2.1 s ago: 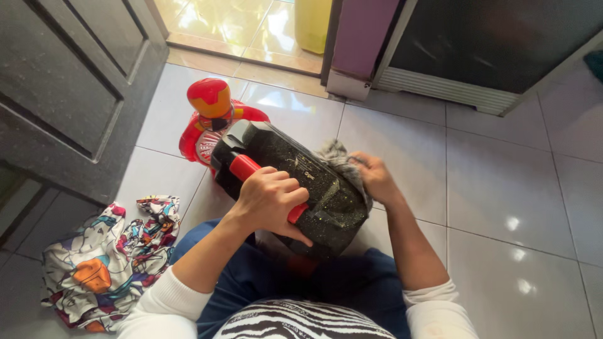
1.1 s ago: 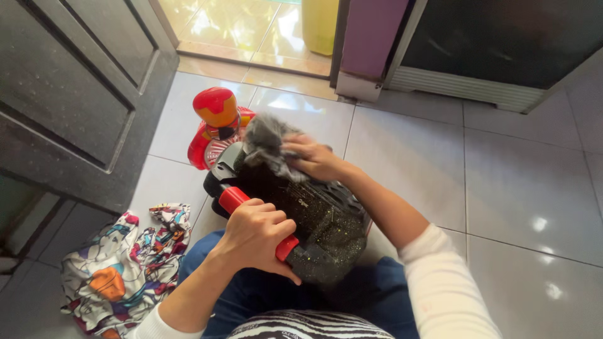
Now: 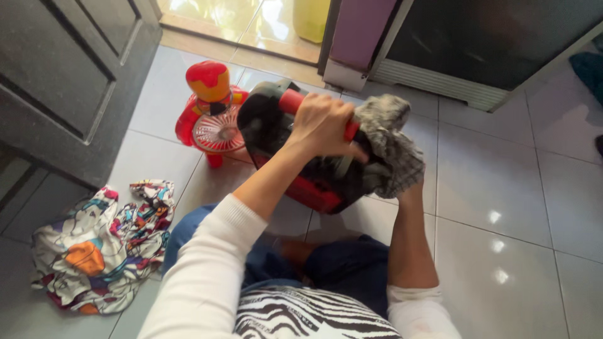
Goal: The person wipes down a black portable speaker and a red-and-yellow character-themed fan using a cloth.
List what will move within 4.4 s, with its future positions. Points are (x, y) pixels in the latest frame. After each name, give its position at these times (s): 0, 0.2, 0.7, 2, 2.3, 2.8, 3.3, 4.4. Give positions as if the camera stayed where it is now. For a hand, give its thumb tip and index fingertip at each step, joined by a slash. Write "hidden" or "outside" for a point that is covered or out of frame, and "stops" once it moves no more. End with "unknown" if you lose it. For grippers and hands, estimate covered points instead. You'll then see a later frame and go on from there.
black and red portable speaker: (313, 153) (313, 141) (328, 142) (345, 135) stops
grey cleaning cloth: (388, 143) (365, 109) (354, 91) (338, 120) (355, 116) (330, 70) (319, 112) (366, 133)
left hand: (359, 159)/(342, 122) (359, 113)/(360, 86) (297, 73)/(304, 55) (317, 93)/(306, 75) (297, 105)/(298, 79) (283, 119)/(284, 106) (254, 114)/(264, 103) (321, 143)/(313, 120)
right hand: (391, 144)/(402, 129) (357, 140)/(372, 108) (347, 121)/(364, 83) (324, 126)/(339, 104) (326, 106)/(341, 90) (314, 106)/(324, 71) (279, 131)/(285, 121) (369, 153)/(383, 127)

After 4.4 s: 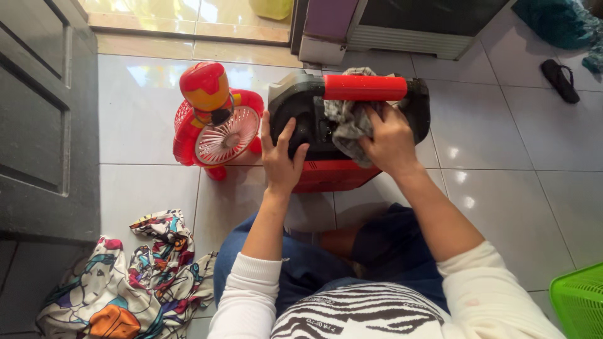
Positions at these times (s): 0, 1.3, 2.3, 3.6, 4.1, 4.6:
grey cleaning cloth: (351, 115) (395, 94) (306, 113) (380, 159) (312, 179) (389, 154)
left hand: (307, 141)/(292, 118) (311, 144)/(287, 118) (199, 144)/(217, 129) (288, 149)/(248, 122) (284, 154)/(251, 128) (304, 155)/(247, 120)
right hand: (360, 135)/(367, 104) (368, 131)/(385, 108) (253, 137)/(251, 122) (370, 183)/(359, 170) (293, 199)/(293, 195) (389, 155)/(397, 150)

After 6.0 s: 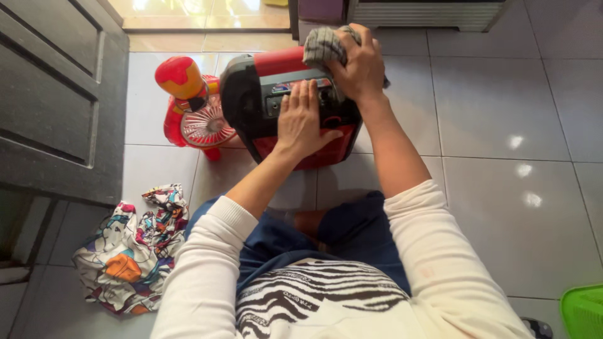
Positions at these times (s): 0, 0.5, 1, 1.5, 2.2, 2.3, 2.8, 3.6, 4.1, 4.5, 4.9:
black and red portable speaker: (294, 105) (293, 110) (290, 107) (282, 104) (284, 115) (284, 111) (288, 117) (288, 127) (294, 122) (292, 117) (344, 84)
grey cleaning cloth: (326, 47) (365, 128) (368, 30) (365, 112) (302, 62) (306, 55) (313, 67) (297, 84) (323, 71) (316, 73) (372, 31)
left hand: (338, 134)/(311, 83) (330, 116)/(296, 74) (328, 116)/(302, 72) (324, 109)/(296, 64) (331, 132)/(299, 83) (328, 130)/(299, 88) (272, 68)/(260, 75) (277, 83)/(263, 78) (294, 91)/(270, 78) (291, 79)/(265, 58) (297, 127)/(275, 99)
right hand: (328, 60)/(339, 35) (365, 112)/(348, 113) (376, 47)/(359, 44) (365, 112)/(358, 106) (288, 59)/(311, 51) (293, 49)/(315, 45) (311, 75)/(317, 54) (303, 91)/(298, 68) (310, 77)/(344, 65) (324, 80)/(326, 60) (367, 46)/(392, 22)

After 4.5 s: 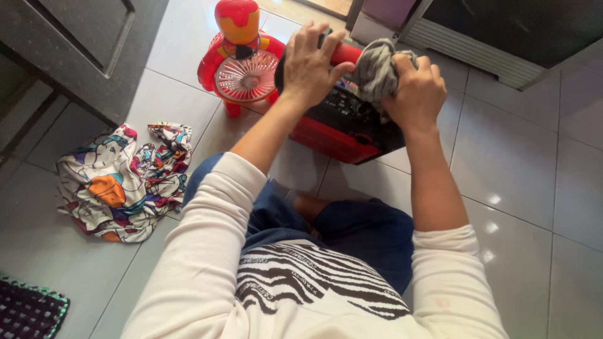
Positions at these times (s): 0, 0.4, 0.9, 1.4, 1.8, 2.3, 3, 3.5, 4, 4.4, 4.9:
black and red portable speaker: (345, 102) (397, 92) (417, 87) (421, 72) (420, 78) stops
red and yellow Iron Man fan: (241, 62) (241, 62) (241, 62) (243, 46) (265, 78) (311, 108) (330, 106) (322, 125) (310, 105) (289, 96) (283, 93)
grey cleaning cloth: (379, 71) (441, 56) (466, 48) (481, 43) (441, 54) (317, 113) (332, 148) (353, 112) (362, 95) (361, 147) (350, 105)
left hand: (353, 66)/(339, 34) (329, 115)/(321, 79) (293, 89)/(287, 65) (255, 39)/outside (302, 99)/(282, 55) (307, 106)/(309, 81) (329, 131)/(328, 113) (320, 144)/(320, 121) (316, 122)/(321, 108) (334, 127)/(330, 99) (344, 134)/(336, 100)
right hand: (383, 81)/(396, 62) (429, 67)/(464, 55) (465, 66)/(483, 47) (478, 55)/(491, 42) (416, 70)/(433, 59) (312, 105)/(324, 90) (333, 161)/(331, 156) (346, 114)/(357, 98) (361, 97)/(368, 88) (365, 127)/(355, 125) (358, 116)/(349, 110)

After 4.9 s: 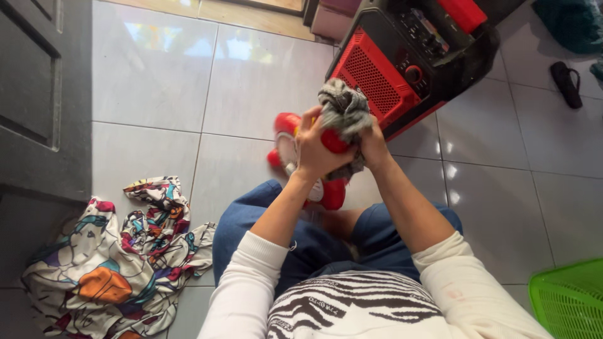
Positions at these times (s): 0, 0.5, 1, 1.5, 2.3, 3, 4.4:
red and yellow Iron Man fan: (317, 155) (313, 162) (312, 159) (295, 148) (300, 143) (302, 150) (306, 128)
grey cleaning cloth: (344, 109) (345, 152) (346, 126) (347, 158) (311, 100) (294, 102) (334, 122)
left hand: (353, 147)/(335, 114) (323, 142)/(321, 105) (330, 143)/(326, 118) (265, 122)/(251, 100) (276, 127)/(271, 99) (282, 131)/(280, 120) (277, 122)/(273, 115)
right hand: (356, 119)/(343, 114) (345, 150)/(343, 141) (350, 125)/(339, 127) (351, 155)/(343, 157) (321, 95)/(315, 78) (299, 117)/(283, 107) (336, 132)/(342, 113)

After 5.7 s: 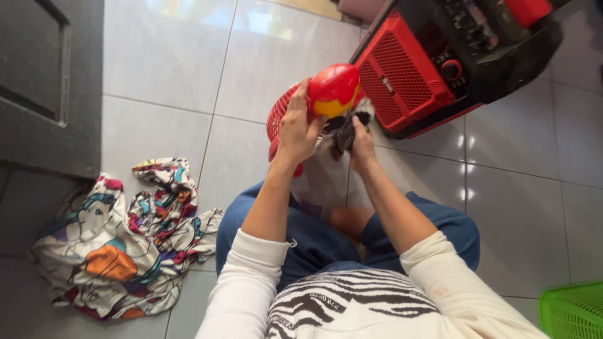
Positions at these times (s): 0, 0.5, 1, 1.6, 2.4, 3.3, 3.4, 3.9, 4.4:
red and yellow Iron Man fan: (313, 115) (306, 114) (303, 103) (330, 115) (318, 141) (302, 108) (300, 106) (304, 104) (309, 115)
grey cleaning cloth: (349, 127) (299, 78) (315, 154) (381, 100) (368, 160) (336, 138) (339, 139) (313, 123) (309, 138)
left hand: (323, 115)/(305, 76) (267, 93)/(292, 96) (315, 122)/(281, 80) (322, 139)/(316, 93) (299, 122)/(282, 110) (279, 109)/(258, 107) (279, 108)/(257, 107) (282, 108)/(261, 107) (277, 108)/(268, 115)
right hand: (356, 116)/(345, 114) (297, 135)/(297, 120) (315, 161)/(314, 154) (374, 104)/(386, 95) (362, 137)/(354, 147) (326, 166)/(333, 136) (324, 162)/(341, 130) (319, 157)/(317, 135) (319, 167)/(312, 148)

